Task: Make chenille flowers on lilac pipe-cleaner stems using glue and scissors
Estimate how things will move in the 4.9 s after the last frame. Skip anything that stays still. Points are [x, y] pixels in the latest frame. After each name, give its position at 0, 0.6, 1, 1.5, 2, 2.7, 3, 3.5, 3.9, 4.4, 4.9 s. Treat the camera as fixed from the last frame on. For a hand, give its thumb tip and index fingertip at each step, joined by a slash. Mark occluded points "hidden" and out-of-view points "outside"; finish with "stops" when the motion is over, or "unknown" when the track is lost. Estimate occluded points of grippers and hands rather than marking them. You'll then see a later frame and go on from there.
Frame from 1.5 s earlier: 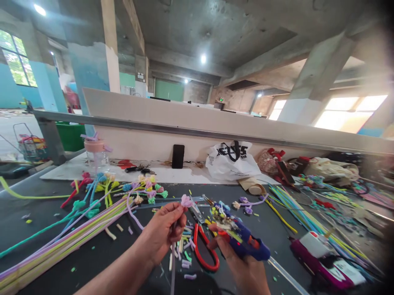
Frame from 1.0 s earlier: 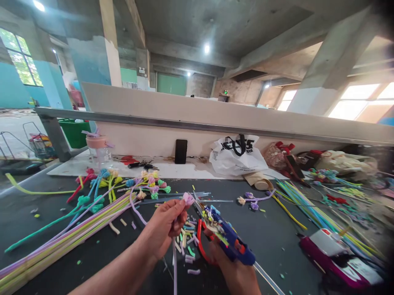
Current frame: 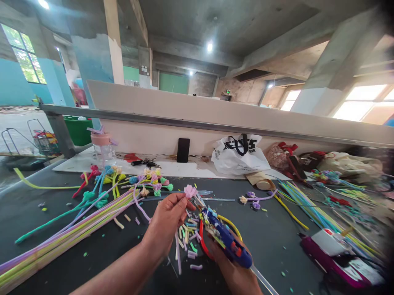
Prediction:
lilac chenille flower on a pipe-cleaner stem: [189, 194] [193, 199] [190, 197] [189, 198] [191, 200] [191, 201] [192, 201] [191, 202] [189, 200] [190, 198] [196, 203]
blue hot glue gun: [225, 238] [225, 238] [220, 237] [218, 236] [219, 234] [218, 234] [215, 235] [217, 235] [217, 236] [231, 239] [243, 234]
left hand: [190, 199]/[192, 206] [192, 205]/[190, 211] [190, 203]/[190, 210] [190, 203]/[190, 210] [192, 204]/[190, 214] [193, 208]/[191, 213] [193, 207]/[190, 214] [192, 208]/[190, 215] [189, 207]/[187, 212] [189, 202]/[185, 210] [194, 207]/[193, 213]
right hand: [210, 240]/[210, 233] [211, 242]/[211, 238] [210, 243]/[211, 242] [211, 241]/[212, 243] [211, 240]/[211, 238] [210, 241]/[211, 239] [208, 242]/[210, 241] [208, 242]/[209, 238] [208, 242]/[209, 238] [218, 239]/[218, 236] [243, 247]/[243, 233]

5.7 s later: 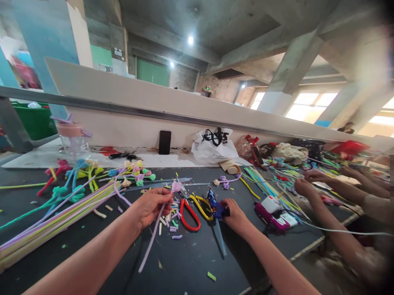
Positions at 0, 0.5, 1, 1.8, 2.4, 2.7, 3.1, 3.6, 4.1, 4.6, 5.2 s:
lilac chenille flower on a pipe-cleaner stem: [175, 189] [172, 189] [172, 191] [177, 193] [177, 196] [180, 200] [185, 205] [189, 212] stops
short lilac pipe-cleaner piece: [177, 237] [177, 237] [177, 237] [177, 237] [175, 236] [179, 234] [191, 225] hidden hidden hidden hidden
left hand: [175, 197]/[170, 195] [170, 197]/[167, 195] [171, 198]/[168, 196] [175, 201]/[172, 200] [175, 204]/[172, 200] [178, 207]/[175, 205] [181, 213]/[179, 211] [180, 221]/[184, 220] [183, 220]/[185, 223] [187, 218]/[187, 222] [189, 214]/[186, 220]
right hand: [223, 216]/[221, 207] [222, 211]/[218, 198] [231, 189]/[235, 175] [180, 237]/[175, 234] [181, 236]/[178, 237] [186, 233]/[181, 237] [196, 223]/[191, 225] [202, 212]/[193, 214] stops

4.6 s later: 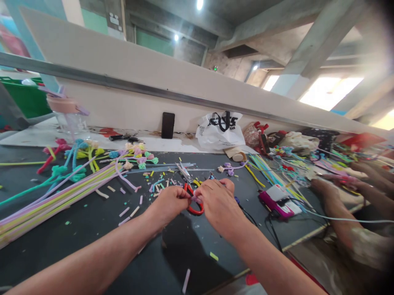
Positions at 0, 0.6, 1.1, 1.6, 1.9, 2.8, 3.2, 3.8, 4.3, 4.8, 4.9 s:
lilac chenille flower on a pipe-cleaner stem: [196, 197] [197, 198] [197, 196] [198, 185] [197, 183] [193, 179] [186, 175] [172, 164] [157, 160] stops
left hand: [192, 202]/[192, 207] [195, 199]/[191, 204] [195, 195]/[191, 200] [193, 188]/[190, 190] [193, 190]/[189, 189] [189, 184]/[188, 190] [185, 181]/[182, 187] [169, 171]/[169, 172] [156, 166]/[155, 166] stops
right hand: [204, 196]/[196, 198] [205, 196]/[199, 197] [207, 194]/[199, 196] [198, 199]/[193, 192] [194, 191]/[195, 185] [191, 189]/[190, 182] [199, 196]/[199, 207] [194, 197]/[193, 204] [189, 189]/[186, 195] [189, 189]/[185, 192] [187, 189]/[182, 191]

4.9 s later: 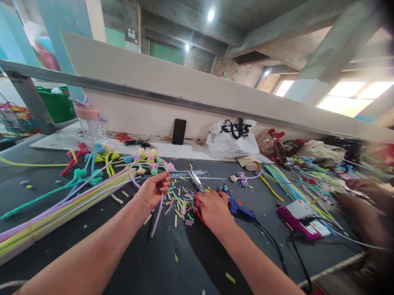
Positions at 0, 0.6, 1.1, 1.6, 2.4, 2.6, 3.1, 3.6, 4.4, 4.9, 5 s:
lilac chenille flower on a pipe-cleaner stem: [169, 169] [167, 169] [174, 171] [187, 177] [194, 183] [195, 183] [196, 185] [199, 193] [202, 191] stops
left hand: [168, 175]/[167, 175] [166, 174]/[164, 174] [172, 176]/[170, 177] [185, 183]/[183, 185] [191, 192]/[189, 193] [191, 192]/[189, 193] [192, 193]/[188, 197] [195, 200]/[191, 202] [201, 199]/[195, 210] stops
right hand: [200, 200]/[194, 202] [197, 192]/[193, 193] [196, 191]/[190, 189] [198, 188]/[197, 190] [200, 188]/[199, 190] [200, 188]/[201, 189] [202, 189]/[203, 193] [203, 196]/[195, 183] [206, 196]/[199, 185] [205, 195]/[197, 183] [205, 195]/[197, 181]

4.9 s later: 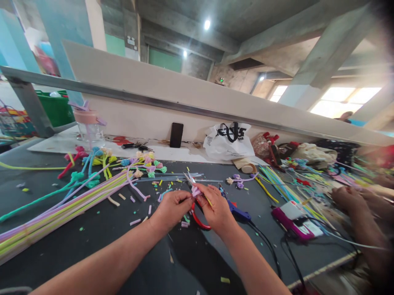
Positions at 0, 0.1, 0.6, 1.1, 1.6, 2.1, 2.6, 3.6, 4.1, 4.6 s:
lilac chenille flower on a pipe-cleaner stem: [196, 192] [196, 192] [194, 191] [197, 195] [199, 197] [194, 199] [195, 201] [178, 183] stops
left hand: [193, 200]/[186, 211] [194, 199]/[188, 209] [190, 198]/[188, 209] [191, 207]/[195, 211] [195, 195]/[193, 205] [192, 200]/[188, 209] [191, 202]/[187, 210] [176, 188]/[172, 193] stops
right hand: [200, 196]/[192, 185] [199, 196]/[192, 183] [202, 193]/[199, 185] [197, 199]/[197, 189] [201, 199]/[199, 192] [195, 202]/[193, 195] [196, 203]/[192, 196] unknown

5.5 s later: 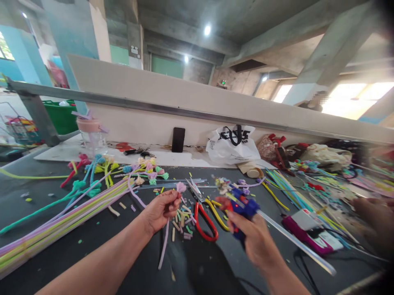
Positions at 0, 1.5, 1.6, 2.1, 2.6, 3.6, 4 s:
blue hot glue gun: [240, 206] [206, 213] stops
right hand: [232, 211]/[231, 196] [195, 215]/[197, 219] [195, 215]/[198, 218] [196, 215]/[198, 220] stops

